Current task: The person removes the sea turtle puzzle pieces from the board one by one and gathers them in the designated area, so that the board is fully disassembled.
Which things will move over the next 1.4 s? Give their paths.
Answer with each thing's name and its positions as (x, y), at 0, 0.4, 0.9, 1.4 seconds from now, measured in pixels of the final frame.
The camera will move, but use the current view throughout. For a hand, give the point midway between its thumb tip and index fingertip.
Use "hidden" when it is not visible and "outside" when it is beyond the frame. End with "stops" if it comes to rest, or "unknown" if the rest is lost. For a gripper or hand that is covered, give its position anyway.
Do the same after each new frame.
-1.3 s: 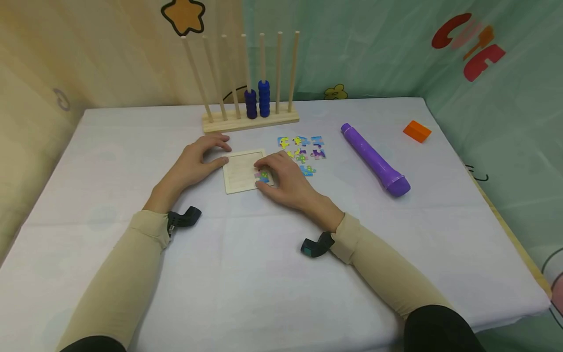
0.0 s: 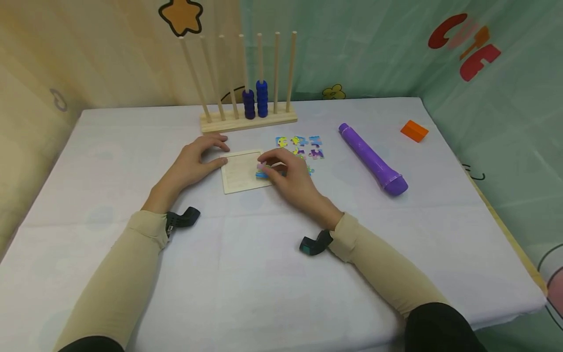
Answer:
blue, green and pink corner puzzle piece: (262, 172) (300, 164) (323, 168) (321, 168)
right hand: (258, 164) (297, 154) (322, 158) (322, 158)

